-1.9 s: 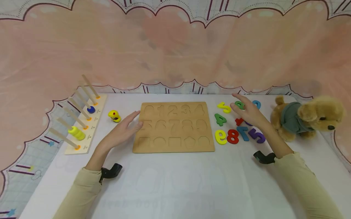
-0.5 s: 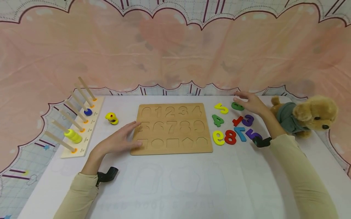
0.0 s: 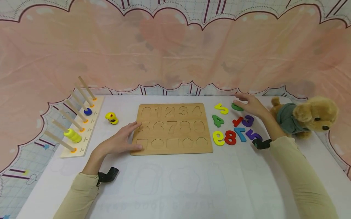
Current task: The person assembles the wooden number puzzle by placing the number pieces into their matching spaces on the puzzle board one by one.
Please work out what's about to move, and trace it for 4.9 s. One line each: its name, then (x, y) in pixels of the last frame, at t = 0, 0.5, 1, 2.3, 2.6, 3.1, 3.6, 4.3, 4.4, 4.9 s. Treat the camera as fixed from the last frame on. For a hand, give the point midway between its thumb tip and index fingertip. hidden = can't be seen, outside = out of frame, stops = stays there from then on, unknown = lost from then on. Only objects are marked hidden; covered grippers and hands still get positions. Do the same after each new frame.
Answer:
right hand: (229, 98) (229, 100) (237, 96) (246, 99) (247, 102) (248, 103) stops

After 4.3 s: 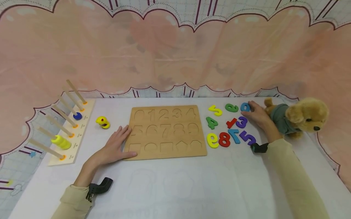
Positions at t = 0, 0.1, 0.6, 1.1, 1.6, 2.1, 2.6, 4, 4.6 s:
blue wooden number 0: (245, 108) (245, 108) (246, 107) (245, 106) (246, 103) (236, 97) (210, 98) (146, 103) (139, 111)

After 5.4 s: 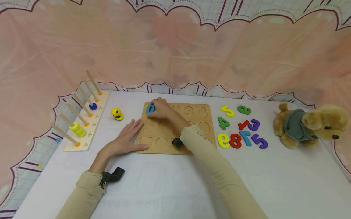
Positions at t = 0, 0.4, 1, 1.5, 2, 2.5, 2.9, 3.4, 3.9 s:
right hand: (145, 109) (146, 110) (145, 110) (146, 107) (177, 99) (223, 116) (237, 126) (249, 133) (245, 129)

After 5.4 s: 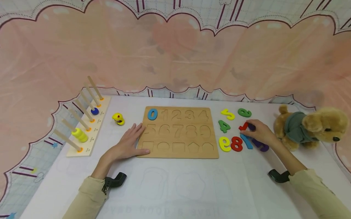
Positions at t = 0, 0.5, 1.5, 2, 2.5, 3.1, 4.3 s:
red wooden number 1: (243, 127) (244, 126) (229, 118) (200, 110) (187, 109) (184, 106) (181, 109)
right hand: (240, 127) (240, 127) (224, 118) (195, 110) (183, 110) (179, 107) (177, 107)

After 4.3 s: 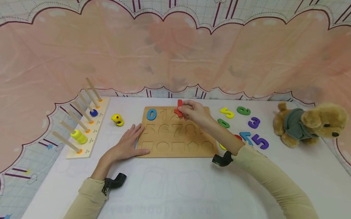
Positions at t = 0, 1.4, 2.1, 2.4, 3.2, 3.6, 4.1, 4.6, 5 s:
red wooden number 1: (179, 108) (176, 108) (170, 109) (170, 110) (169, 112) (167, 113) stops
right hand: (175, 106) (174, 103) (167, 110) (165, 111) (162, 113) (161, 114) stops

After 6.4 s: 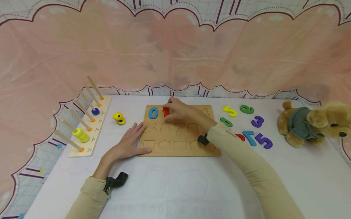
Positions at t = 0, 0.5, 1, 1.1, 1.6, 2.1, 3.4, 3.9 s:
right hand: (160, 114) (160, 114) (160, 116) (160, 116) (160, 115) (159, 113) (228, 114) (223, 110)

